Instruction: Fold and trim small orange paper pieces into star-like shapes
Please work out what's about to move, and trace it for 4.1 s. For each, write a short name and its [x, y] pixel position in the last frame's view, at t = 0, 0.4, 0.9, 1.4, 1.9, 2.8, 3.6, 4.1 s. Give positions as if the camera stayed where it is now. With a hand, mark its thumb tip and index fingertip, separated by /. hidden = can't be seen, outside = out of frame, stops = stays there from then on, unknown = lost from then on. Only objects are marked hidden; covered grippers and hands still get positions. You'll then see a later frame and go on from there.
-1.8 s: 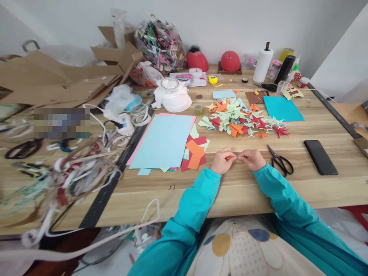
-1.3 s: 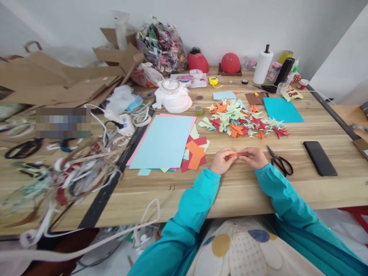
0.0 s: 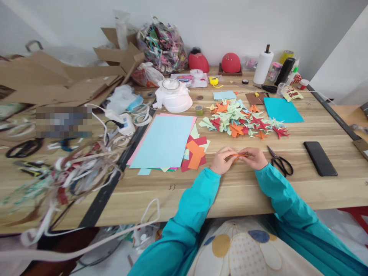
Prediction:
small folded orange paper: [239, 156] [238, 156] [238, 155] [238, 156] [238, 156] [238, 159] [238, 167] [237, 164]
left hand: [237, 156]/[239, 155] [237, 156]/[239, 156] [237, 156]/[238, 154] [238, 157]/[239, 156] [238, 157]/[239, 155] [237, 159]/[237, 159] [242, 160]/[239, 168] [240, 157]/[236, 165]
right hand: [239, 158]/[238, 155] [238, 157]/[238, 158] [239, 156]/[239, 157] [239, 158]/[238, 159] [239, 157]/[238, 158] [238, 160]/[239, 162] [238, 165]/[242, 169] [238, 161]/[241, 167]

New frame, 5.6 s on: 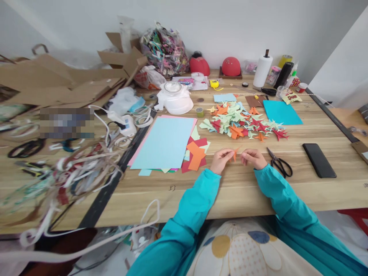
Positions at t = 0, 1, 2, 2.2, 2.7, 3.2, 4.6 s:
small folded orange paper: [234, 155] [234, 155] [234, 154] [234, 154] [234, 155] [238, 159] [239, 163]
left hand: [235, 153]/[235, 153] [237, 156]/[235, 154] [238, 157]/[235, 154] [238, 157]/[237, 154] [239, 158]/[237, 156] [239, 159]/[238, 158] [242, 160]/[238, 161]
right hand: [242, 154]/[242, 159] [238, 156]/[238, 158] [238, 157]/[237, 157] [238, 157]/[237, 156] [240, 157]/[239, 157] [239, 159]/[242, 154] [238, 161]/[241, 165]

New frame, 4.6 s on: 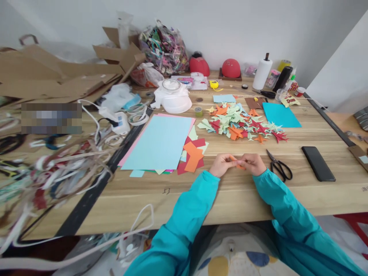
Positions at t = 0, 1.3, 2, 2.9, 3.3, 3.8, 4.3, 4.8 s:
small folded orange paper: [239, 165] [238, 157] [238, 153] [237, 154] [236, 155] stops
left hand: [241, 162]/[238, 163] [238, 158]/[239, 157] [238, 157]/[235, 149] [235, 157]/[238, 153] [239, 157]/[235, 152] [236, 154]/[231, 149] [239, 159]/[239, 155] [238, 159]/[238, 155]
right hand: [238, 162]/[241, 167] [239, 159]/[236, 158] [242, 154]/[240, 153] [242, 156]/[240, 153] [241, 159]/[237, 158] [241, 157]/[239, 154] [241, 158]/[236, 158] [239, 158]/[236, 158]

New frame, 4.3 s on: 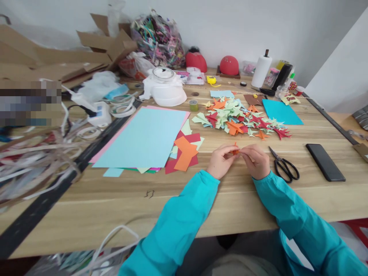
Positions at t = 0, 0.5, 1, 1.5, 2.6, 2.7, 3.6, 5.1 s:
small folded orange paper: [235, 150] [234, 151] [234, 151] [235, 151] [233, 148] [233, 148] [228, 144] [230, 144]
black scissors: [282, 163] [282, 163] [282, 163] [282, 163] [282, 163] [282, 163] [248, 150] [249, 164]
left hand: [239, 155]/[240, 150] [239, 155]/[239, 151] [239, 155]/[239, 151] [237, 155]/[240, 152] [235, 153]/[237, 151] [235, 153]/[237, 151] [229, 149]/[232, 147] [229, 149]/[233, 146]
right hand: [243, 154]/[237, 153] [241, 153]/[237, 153] [240, 155]/[237, 152] [242, 156]/[239, 155] [255, 156]/[251, 152] [268, 155]/[265, 151] [251, 153]/[243, 148] [245, 164]/[237, 168]

